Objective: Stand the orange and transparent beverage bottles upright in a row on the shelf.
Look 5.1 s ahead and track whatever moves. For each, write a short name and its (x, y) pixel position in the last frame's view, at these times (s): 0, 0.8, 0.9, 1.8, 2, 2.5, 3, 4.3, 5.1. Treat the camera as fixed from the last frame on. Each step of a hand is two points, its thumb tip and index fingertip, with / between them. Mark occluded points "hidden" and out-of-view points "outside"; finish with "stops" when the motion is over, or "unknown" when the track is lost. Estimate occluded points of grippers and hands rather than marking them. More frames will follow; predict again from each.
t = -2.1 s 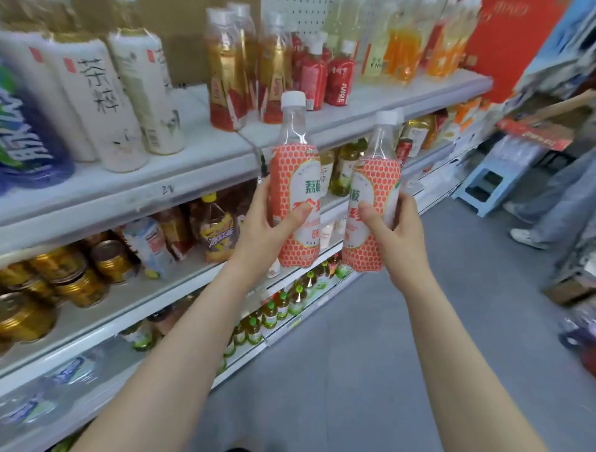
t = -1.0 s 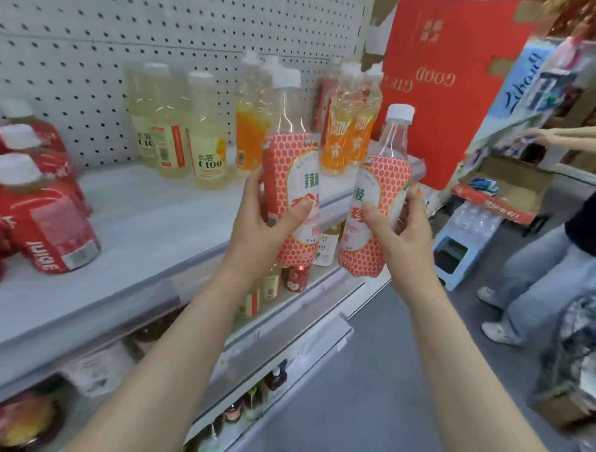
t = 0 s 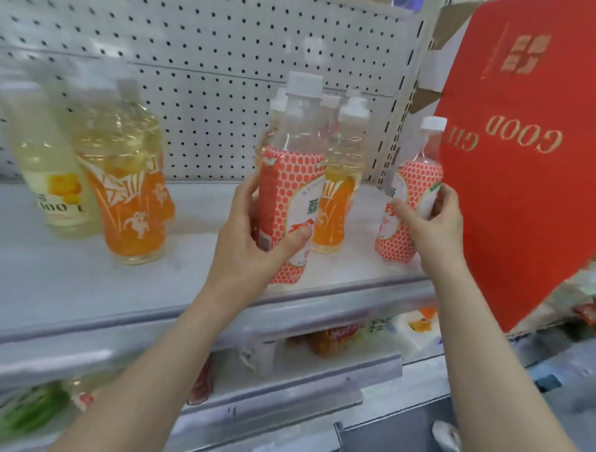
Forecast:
pink lychee soda bottle: (292, 186) (387, 207) (404, 203) (390, 175) (400, 175) hidden hidden hidden hidden
pink lychee soda bottle: (410, 196) (444, 145) (444, 145) hidden hidden hidden hidden hidden hidden
left hand: (310, 228)/(268, 173) (411, 242)/(369, 187) (425, 239)/(378, 186) (344, 193)/(344, 135) (330, 209)/(336, 160) outside unknown
right hand: (392, 199)/(427, 182) (413, 162)/(397, 152) (404, 183)/(399, 161) (385, 166)/(406, 139) (396, 184)/(420, 142) (92, 379)/(87, 322) outside unknown

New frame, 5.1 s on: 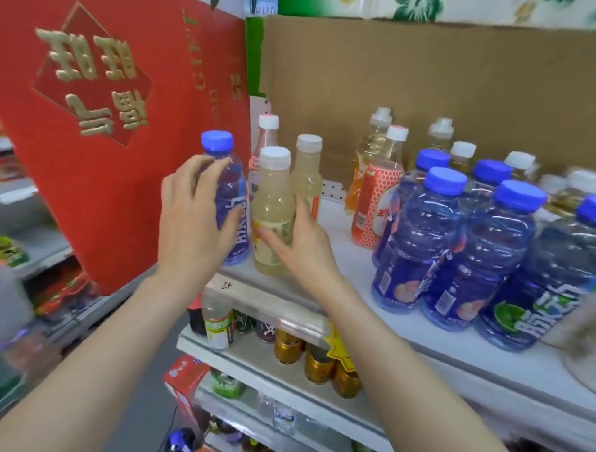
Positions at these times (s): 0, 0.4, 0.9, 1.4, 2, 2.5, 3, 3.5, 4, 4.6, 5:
pink lychee soda bottle: (261, 154) (261, 154) (261, 154) (270, 197) (332, 229) (280, 210) (288, 208) (279, 201) (266, 192) (511, 418) outside
pink lychee soda bottle: (377, 194) (377, 194) (377, 194) (377, 194) (377, 194) (377, 194) (354, 184) (347, 204) (346, 209) outside hidden
pale yellow C100 bottle: (273, 214) (323, 207) (302, 185) (302, 185) (302, 185) (302, 185) (302, 185) (302, 185) (302, 185) (302, 185) hidden
blue peach Mizone bottle: (226, 198) (226, 198) (226, 198) (231, 197) (268, 180) (265, 180) (265, 180) (265, 180) (265, 180) (265, 180) hidden
left hand: (233, 209)/(219, 161) (289, 202)/(287, 152) (232, 191)/(205, 141) (238, 223)/(202, 171) (273, 198)/(248, 163) (297, 241)/(278, 205) (303, 239)/(284, 201) (301, 230)/(275, 198) (287, 217)/(265, 192) outside/(514, 419) unknown
right hand: (259, 227)/(289, 190) (317, 222)/(355, 199) (299, 170)/(319, 122) (263, 151)/(276, 152) (333, 170)/(337, 171) (374, 135)/(394, 106) (376, 149)/(390, 115) (342, 186)/(376, 158) (326, 219)/(383, 177) outside unknown

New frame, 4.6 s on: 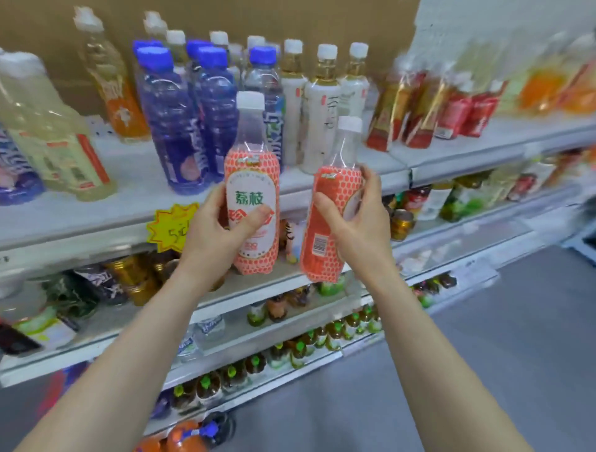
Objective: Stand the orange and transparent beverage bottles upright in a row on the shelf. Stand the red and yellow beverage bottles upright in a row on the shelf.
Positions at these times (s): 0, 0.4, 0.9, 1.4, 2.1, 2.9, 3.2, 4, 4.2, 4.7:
pink lychee soda bottle: (252, 191) (438, 205) (521, 178) (583, 145) outside outside outside outside stops
pink lychee soda bottle: (332, 205) (538, 220) outside outside outside outside outside stops
orange sports-cap drink bottle: hidden hidden hidden outside outside outside outside outside (590, 77) (579, 80)
orange sports-cap drink bottle: hidden hidden hidden outside outside outside outside outside outside (571, 74)
left hand: (267, 209)/(252, 190) (479, 222)/(442, 197) (556, 184)/(530, 167) outside outside outside outside outside (595, 89)/(588, 73) (583, 93)/(575, 74)
right hand: (317, 195)/(352, 164) (507, 212)/(543, 187) (584, 178)/outside outside outside outside outside outside outside (580, 70)/(585, 45)

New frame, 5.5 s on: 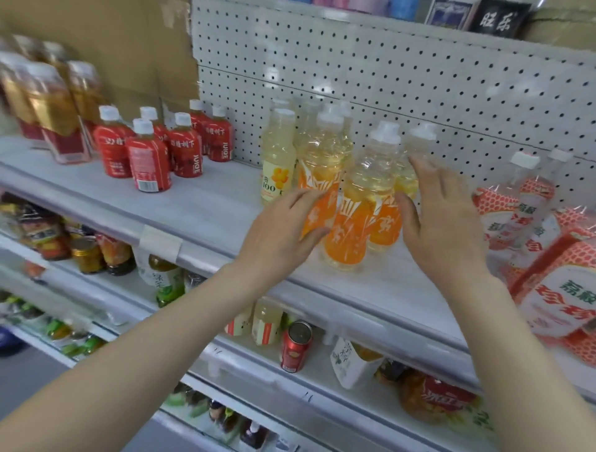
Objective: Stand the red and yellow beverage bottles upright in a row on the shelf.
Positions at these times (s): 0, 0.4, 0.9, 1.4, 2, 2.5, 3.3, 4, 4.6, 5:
pale yellow C100 bottle: (277, 160) (277, 160) (277, 160) (277, 159) (275, 163) (267, 150) hidden hidden hidden hidden
pale yellow C100 bottle: (272, 121) (272, 121) (272, 121) (272, 121) (259, 141) (215, 135) hidden hidden hidden hidden
left hand: (329, 226)/(322, 188) (168, 205)/(168, 171) (90, 169)/(95, 142) (191, 113)/(197, 88) (278, 110)/(286, 97) (231, 106)/(240, 92) (44, 82)/(53, 65) outside outside outside
right hand: (403, 191)/(416, 158) (249, 202)/(259, 172) (178, 182)/(188, 155) (268, 143)/(305, 113) (262, 144)/(292, 138) (252, 135)/(278, 136) (123, 88)/(146, 73) outside outside outside

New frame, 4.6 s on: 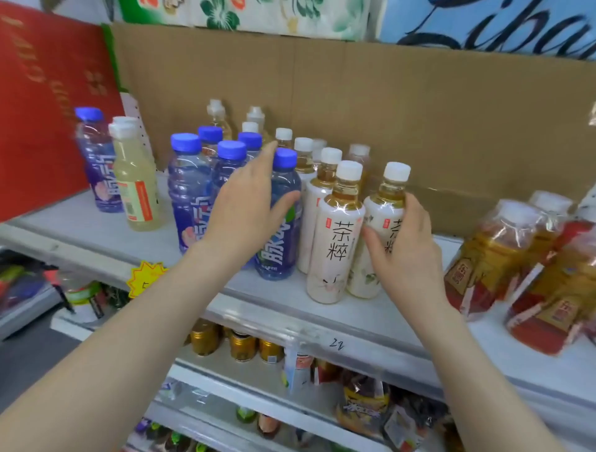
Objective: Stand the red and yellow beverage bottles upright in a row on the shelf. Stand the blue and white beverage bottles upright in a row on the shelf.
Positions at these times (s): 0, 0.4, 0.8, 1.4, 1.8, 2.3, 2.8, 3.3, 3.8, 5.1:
pale yellow C100 bottle: (136, 177) (136, 177) (136, 177) (136, 177) (136, 177) (116, 180) (39, 174) (30, 187) (146, 286) outside
pale yellow C100 bottle: (133, 135) (133, 135) (133, 135) (133, 135) (133, 135) (133, 135) (132, 167) (77, 189) (208, 351) outside
blue lime Mizone bottle: (279, 219) (284, 221) (203, 216) (131, 187) (154, 188) stops
left hand: (295, 192)/(271, 140) (298, 228)/(276, 156) (194, 202)/(180, 162) (136, 171)/(115, 140) (143, 175)/(136, 143) (98, 144)/(96, 131) (22, 136)/(23, 124) (10, 143)/(19, 136) (142, 235)/(158, 222) outside
right hand: (367, 227)/(404, 191) (367, 227)/(400, 185) (275, 216)/(289, 183) (206, 193)/(245, 166) (194, 181)/(216, 139) (126, 129)/(144, 122) (117, 139)/(148, 144) (62, 149)/(106, 151) (224, 285)/(257, 289) outside

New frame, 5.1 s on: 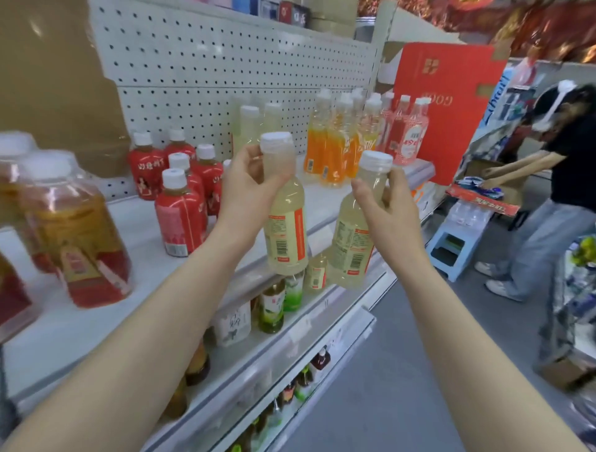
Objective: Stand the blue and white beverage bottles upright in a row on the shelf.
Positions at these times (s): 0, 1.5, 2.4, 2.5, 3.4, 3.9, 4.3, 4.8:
pale yellow C100 bottle: (283, 205) (289, 163) hidden hidden hidden hidden hidden hidden
pale yellow C100 bottle: (359, 222) (309, 153) hidden hidden hidden hidden hidden hidden
left hand: (290, 163)/(277, 150) (277, 178)/(266, 155) unknown
right hand: (356, 178)/(367, 177) (309, 158)/(313, 147) outside unknown

